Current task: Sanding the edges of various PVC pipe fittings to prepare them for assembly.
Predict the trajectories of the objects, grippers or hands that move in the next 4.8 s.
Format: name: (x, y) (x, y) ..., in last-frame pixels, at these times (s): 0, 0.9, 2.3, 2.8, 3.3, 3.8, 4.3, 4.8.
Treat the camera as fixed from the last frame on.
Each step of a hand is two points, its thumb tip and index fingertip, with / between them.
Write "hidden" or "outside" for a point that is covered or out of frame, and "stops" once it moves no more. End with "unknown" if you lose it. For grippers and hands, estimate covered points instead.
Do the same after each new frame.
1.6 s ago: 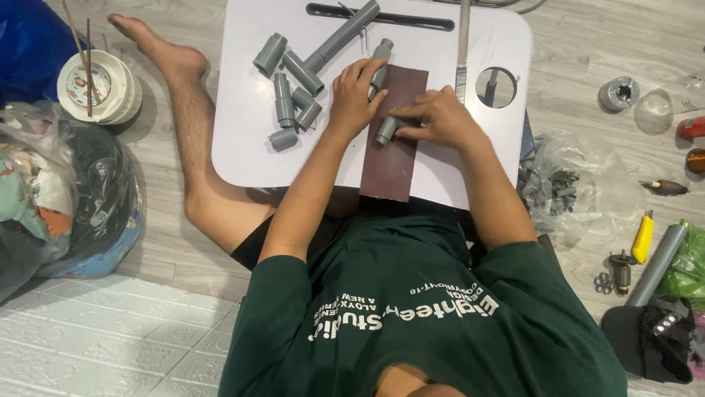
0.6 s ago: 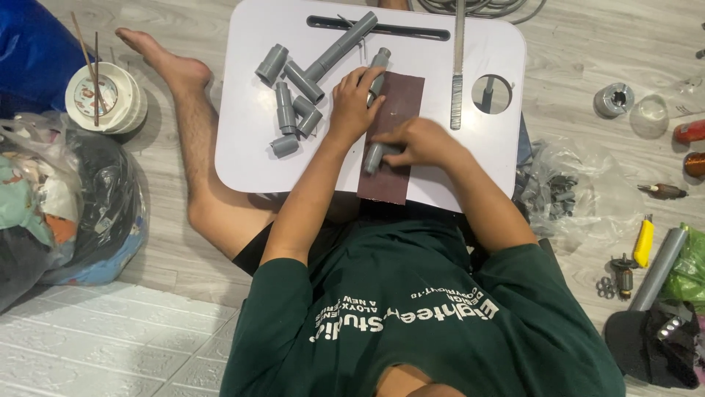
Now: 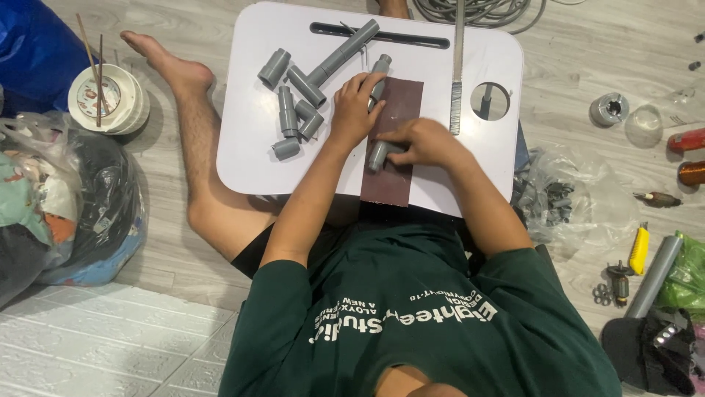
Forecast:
grey PVC elbow fitting: (381, 151) (386, 147) (389, 138) (413, 99) (410, 97) stops
straight grey PVC fitting with metal stud: (378, 79) (378, 79) (378, 79) (378, 79) (358, 67) (383, 85) (376, 78) (371, 72)
left hand: (379, 105)/(383, 75) (379, 105)/(383, 76) (379, 107)/(383, 77) (379, 106)/(382, 75) (366, 82)/(351, 61) (377, 108)/(370, 62) (373, 97)/(367, 68) (370, 92)/(362, 63)
right hand: (394, 161)/(378, 142) (398, 157)/(382, 138) (400, 145)/(392, 122) (416, 111)/(420, 86) (411, 108)/(417, 89) (417, 96)/(429, 67) (454, 102)/(471, 91) (459, 119)/(478, 101)

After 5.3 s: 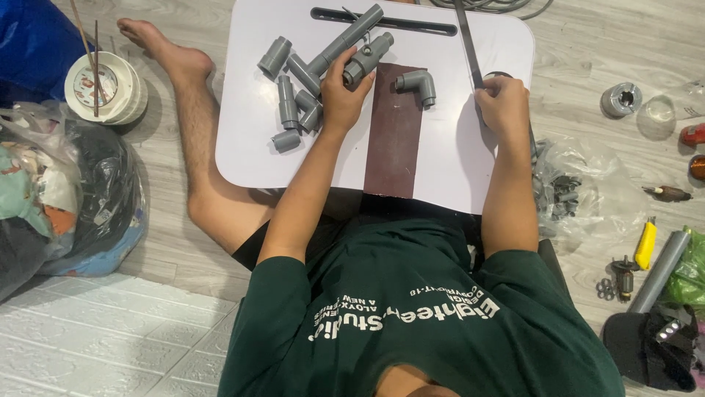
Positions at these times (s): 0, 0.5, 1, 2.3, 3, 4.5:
straight grey PVC fitting with metal stud: (368, 58) (374, 63) (364, 62) (371, 70) (365, 68) (366, 74)
long flat metal file: (469, 47) (408, 41) (398, 46) (397, 50) (399, 49) (395, 55)
left hand: (371, 77)/(356, 49) (377, 80)/(361, 54) (371, 77)/(347, 68) (376, 79)/(351, 79) (372, 81)/(349, 81) (373, 84)/(350, 87)
right hand: (482, 94)/(484, 85) (438, 84)/(432, 82) (438, 88)/(435, 87) (432, 90)/(429, 88) (438, 89)/(433, 86) (437, 101)/(426, 89)

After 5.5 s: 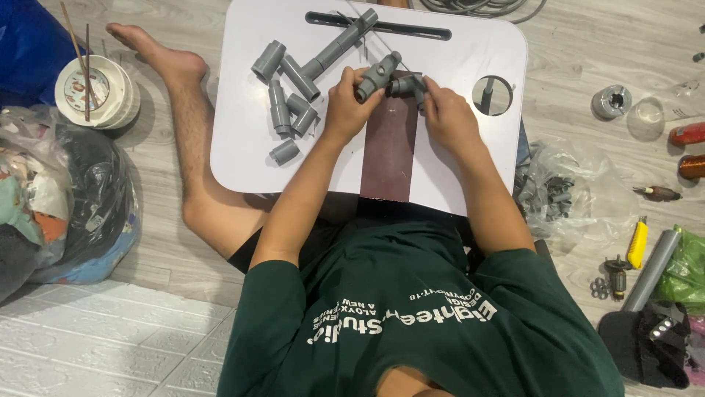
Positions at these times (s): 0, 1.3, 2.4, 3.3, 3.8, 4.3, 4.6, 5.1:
straight grey PVC fitting with metal stud: (378, 76) (376, 79) (378, 80) (375, 81) (370, 73) (367, 69) (369, 77) (359, 70)
left hand: (380, 93)/(361, 82) (375, 98)/(368, 69) (379, 95)/(365, 84) (377, 97)/(366, 74) (375, 87)/(358, 74) (372, 85)/(358, 75) (372, 89)/(358, 77) (362, 81)/(349, 77)
right hand: (428, 99)/(426, 77) (521, 140)/(521, 148) (525, 144)/(521, 154) (424, 104)/(444, 95) (434, 90)/(438, 100) (431, 96)/(432, 101) (436, 94)/(438, 97) (433, 97)/(435, 102)

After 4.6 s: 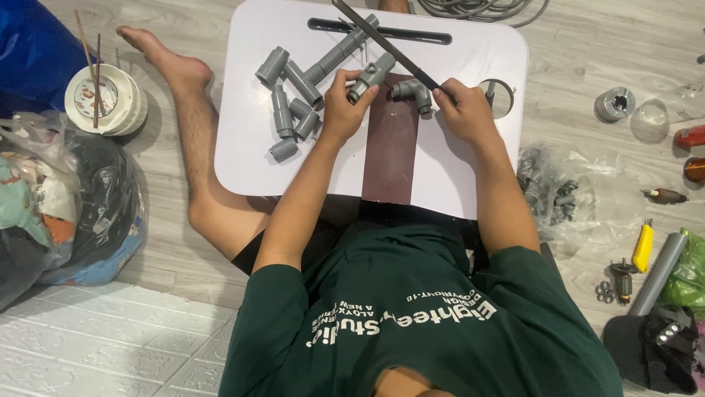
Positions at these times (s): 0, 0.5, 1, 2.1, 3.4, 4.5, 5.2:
straight grey PVC fitting with metal stud: (371, 77) (361, 70) (369, 77) (366, 74) (370, 70) (381, 105) (393, 115)
long flat metal file: (393, 52) (391, 56) (392, 57) (390, 57) (407, 49) (433, 42) (430, 58)
left hand: (374, 89)/(360, 77) (364, 82)/(351, 77) (370, 81)/(355, 80) (369, 85)/(354, 78) (371, 84)/(361, 60) (373, 88)/(376, 85) (404, 129)/(395, 89)
right hand: (438, 95)/(439, 97) (434, 98)/(437, 103) (429, 103)/(433, 107) (430, 102)/(433, 106) (433, 91)/(433, 91) (454, 87)/(458, 90) (411, 108)/(407, 83)

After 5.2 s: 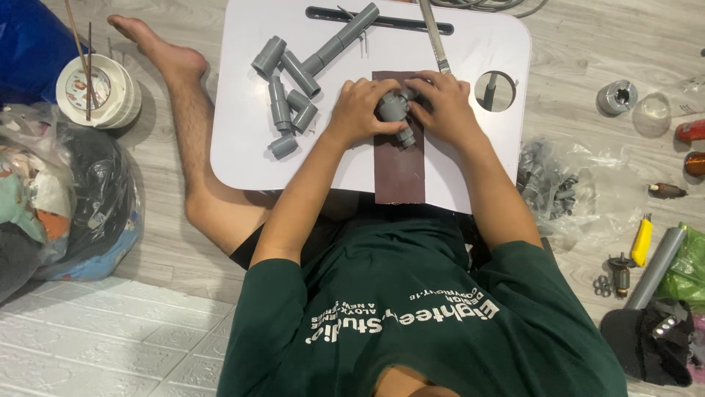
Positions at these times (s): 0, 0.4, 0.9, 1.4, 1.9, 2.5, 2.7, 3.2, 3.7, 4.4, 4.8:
grey PVC elbow fitting: (412, 94) (436, 88) (408, 121) (405, 112) (405, 113) (408, 114) (399, 128) (404, 115) (396, 131) (401, 123) (397, 138)
straight grey PVC fitting with metal stud: (394, 114) (394, 100) (378, 102) (369, 113) stops
reddish-brown sandpaper strip: (398, 143) (397, 129) (391, 132) stops
left hand: (406, 127)/(397, 88) (404, 105)/(391, 72) (384, 106)/(388, 96) (384, 101)/(372, 102) (379, 102)/(386, 97) stops
right hand: (413, 106)/(409, 81) (431, 102)/(432, 81) (411, 131)/(402, 114) (410, 124)/(400, 104) (400, 128)/(399, 105) (401, 133)/(404, 111) (400, 139)/(399, 119) (403, 131)/(401, 112) (400, 142)/(396, 121) (402, 136)/(399, 114) (402, 147)/(397, 126)

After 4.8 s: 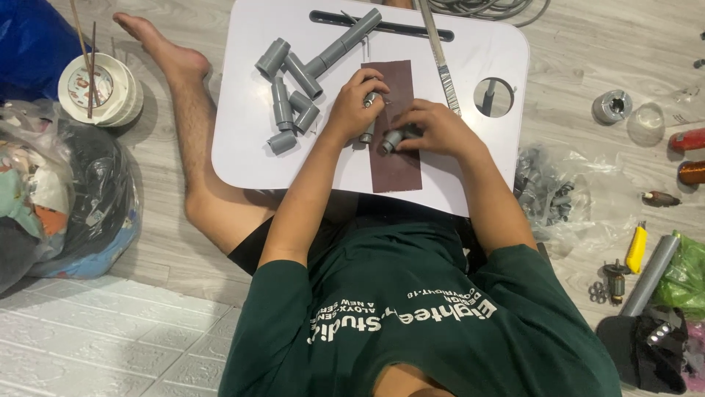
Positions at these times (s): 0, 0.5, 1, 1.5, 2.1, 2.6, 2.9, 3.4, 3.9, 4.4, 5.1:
grey PVC elbow fitting: (397, 137) (405, 115) (398, 133) (397, 139) (395, 141) (395, 143) (398, 139) (403, 122) (401, 131) stops

